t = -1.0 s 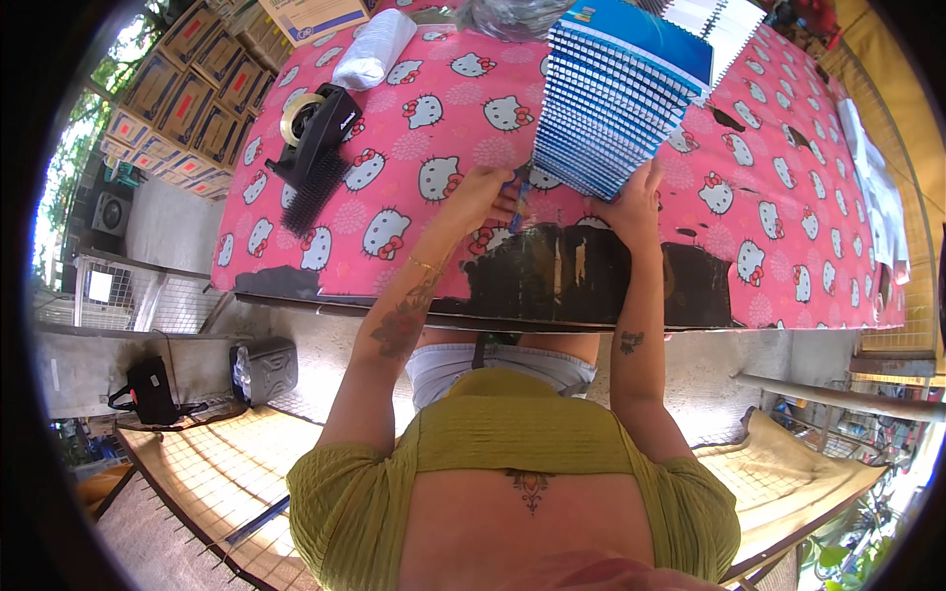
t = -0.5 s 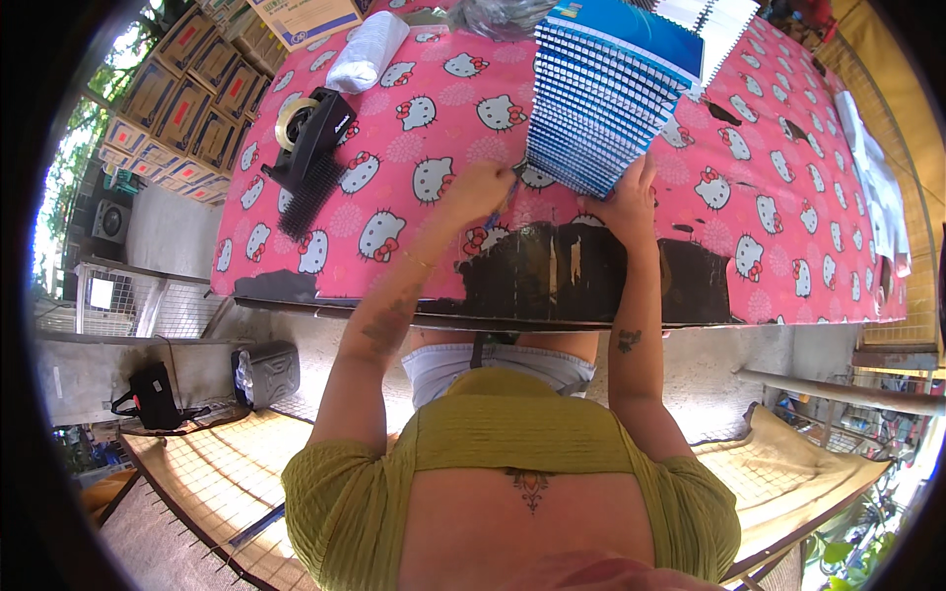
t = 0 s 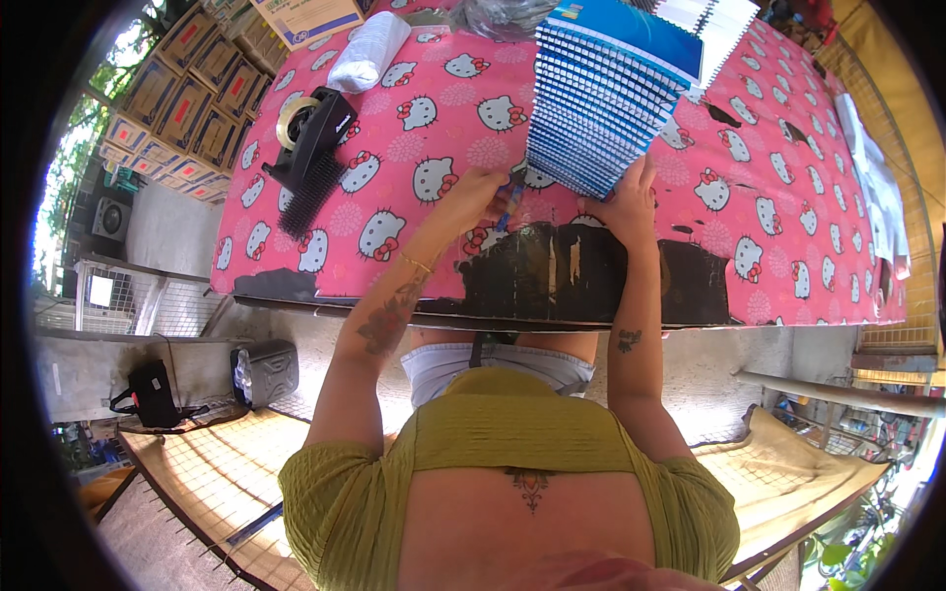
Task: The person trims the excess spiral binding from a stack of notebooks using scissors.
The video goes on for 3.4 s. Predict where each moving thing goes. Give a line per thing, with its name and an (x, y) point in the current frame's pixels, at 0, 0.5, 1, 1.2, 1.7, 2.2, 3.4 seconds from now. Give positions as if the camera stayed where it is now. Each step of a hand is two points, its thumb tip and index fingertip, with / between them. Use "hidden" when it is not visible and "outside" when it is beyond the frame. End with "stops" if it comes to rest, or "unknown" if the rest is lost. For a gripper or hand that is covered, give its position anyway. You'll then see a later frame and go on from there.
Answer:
stack of blue spiral notebooks: (608, 98) (607, 96) (584, 95) (596, 94) (717, 123) (811, 168) (831, 148)
small blue-handled scissors: (511, 199) (494, 178) (464, 178) stops
left hand: (507, 176)/(514, 190) (496, 179)/(486, 174) (511, 121)/(523, 131) (524, 114)/(536, 129) (657, 116)/(657, 136) (768, 138)/(757, 150) (805, 119)/(796, 126)
right hand: (584, 205)/(647, 138) (584, 202)/(647, 139) (633, 167)/(622, 155) (643, 157)/(627, 152) (740, 184)/(722, 179) (807, 210)/(796, 211) (845, 198)/(832, 202)

